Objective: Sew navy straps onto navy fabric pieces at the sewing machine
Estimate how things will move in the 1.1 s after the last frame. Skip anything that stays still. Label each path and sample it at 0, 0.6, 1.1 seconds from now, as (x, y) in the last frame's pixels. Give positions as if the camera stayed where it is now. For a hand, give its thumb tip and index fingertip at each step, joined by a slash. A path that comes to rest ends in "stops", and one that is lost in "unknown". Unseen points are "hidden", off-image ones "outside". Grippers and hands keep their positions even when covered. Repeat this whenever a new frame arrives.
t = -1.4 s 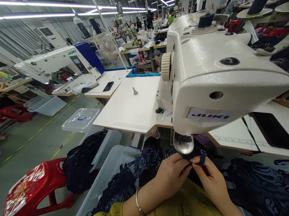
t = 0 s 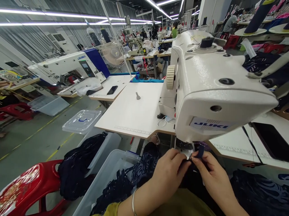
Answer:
navy patterned fabric piece: (192, 174) (184, 156) (185, 153)
navy strap with slider: (200, 151) (192, 145) hidden
left hand: (188, 163)/(189, 161) (184, 166)/(192, 160) (191, 162)/(191, 152)
right hand: (194, 158)/(193, 158) (191, 145)/(190, 138) (192, 138)/(188, 141)

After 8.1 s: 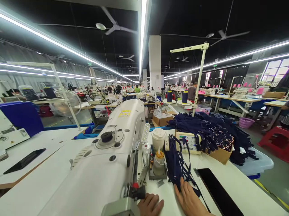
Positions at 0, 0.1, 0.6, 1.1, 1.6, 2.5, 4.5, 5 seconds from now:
bundle of navy straps: (175, 162) (177, 165) (177, 171) (178, 168) (177, 164) (176, 171) (178, 186) (178, 186)
left hand: (162, 213)/(164, 204) outside/(165, 204) (178, 196)/(183, 193) (180, 190)/(178, 190) (187, 200)/(183, 200) (183, 210)/(182, 211) unknown
right hand: (183, 197)/(174, 186) (185, 202)/(175, 190) (185, 186)/(180, 180) (174, 179)/(175, 175) (172, 179)/(174, 173) (180, 180)/(179, 171) (167, 209)/(168, 211) (157, 144)/(158, 144)

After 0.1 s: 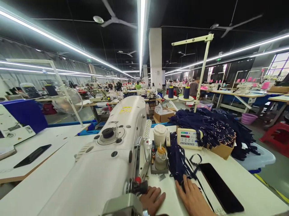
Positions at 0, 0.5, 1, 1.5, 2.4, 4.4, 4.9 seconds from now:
bundle of navy straps: (178, 160) (178, 165) (179, 162) (178, 158) (177, 165) (179, 179) (179, 179)
left hand: (165, 215)/(166, 195) (179, 187)/(184, 185) (181, 182)/(179, 182) (187, 192)/(183, 191) (183, 200)/(183, 201) unknown
right hand: (185, 193)/(176, 182) (185, 178)/(181, 173) (175, 172)/(176, 168) (173, 172)/(175, 166) (181, 173)/(180, 165) (168, 199)/(169, 201) (159, 139)/(160, 139)

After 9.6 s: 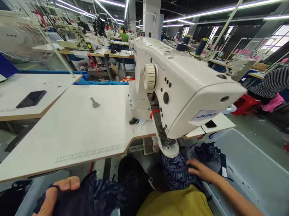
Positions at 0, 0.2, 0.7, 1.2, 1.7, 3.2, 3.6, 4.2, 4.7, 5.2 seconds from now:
navy patterned fabric piece: hidden hidden (91, 185) (153, 194) (182, 172) (182, 160) (182, 160) (182, 160) (183, 159) (180, 160)
right hand: (195, 169)/(189, 162) (208, 157)/(200, 153) (180, 165)/(173, 161) (164, 198)/(154, 179) (184, 166)/(177, 165) (180, 144)/(173, 139) (176, 139)/(175, 145) (176, 138)/(175, 144) (175, 139)/(175, 145) (173, 141)/(170, 141)

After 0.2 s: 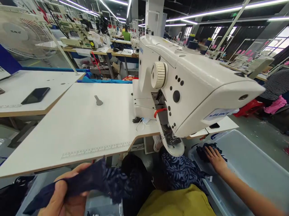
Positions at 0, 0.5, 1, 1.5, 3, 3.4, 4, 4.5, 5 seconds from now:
navy patterned fabric piece: hidden (100, 181) (160, 192) (188, 172) (187, 160) (187, 159) (188, 159) (188, 159) (185, 159)
right hand: (210, 158)/(202, 154) (183, 165)/(175, 161) (171, 196)/(160, 177) (190, 165)/(182, 164) (185, 144)/(178, 139) (182, 139)/(179, 144) (181, 138)/(180, 144) (180, 138)/(180, 145) (178, 141)/(174, 141)

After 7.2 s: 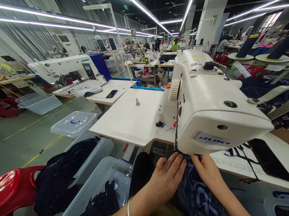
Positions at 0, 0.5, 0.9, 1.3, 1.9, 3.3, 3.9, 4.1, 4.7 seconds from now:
navy patterned fabric piece: (193, 185) (192, 182) (194, 176) (197, 179) (197, 183) (198, 184) (199, 183) (200, 182) (204, 180)
navy strap with slider: (252, 167) (252, 167) (252, 167) (246, 158) (211, 156) (223, 160) (223, 161) (222, 161) hidden
left hand: (177, 173)/(185, 162) (178, 174)/(184, 161) (170, 167)/(185, 159) (179, 171)/(188, 160) (186, 201)/(188, 168) (184, 180)/(194, 172) (188, 180)/(194, 167) (190, 179)/(193, 166) (195, 178)/(193, 162)
right hand: (192, 151)/(191, 154) (192, 152)/(189, 152) (207, 151)/(206, 156) (241, 156)/(238, 157) (216, 156)/(212, 156) (191, 152)/(190, 152) (190, 152)/(186, 149) (193, 152)/(187, 150) (189, 148)/(188, 145)

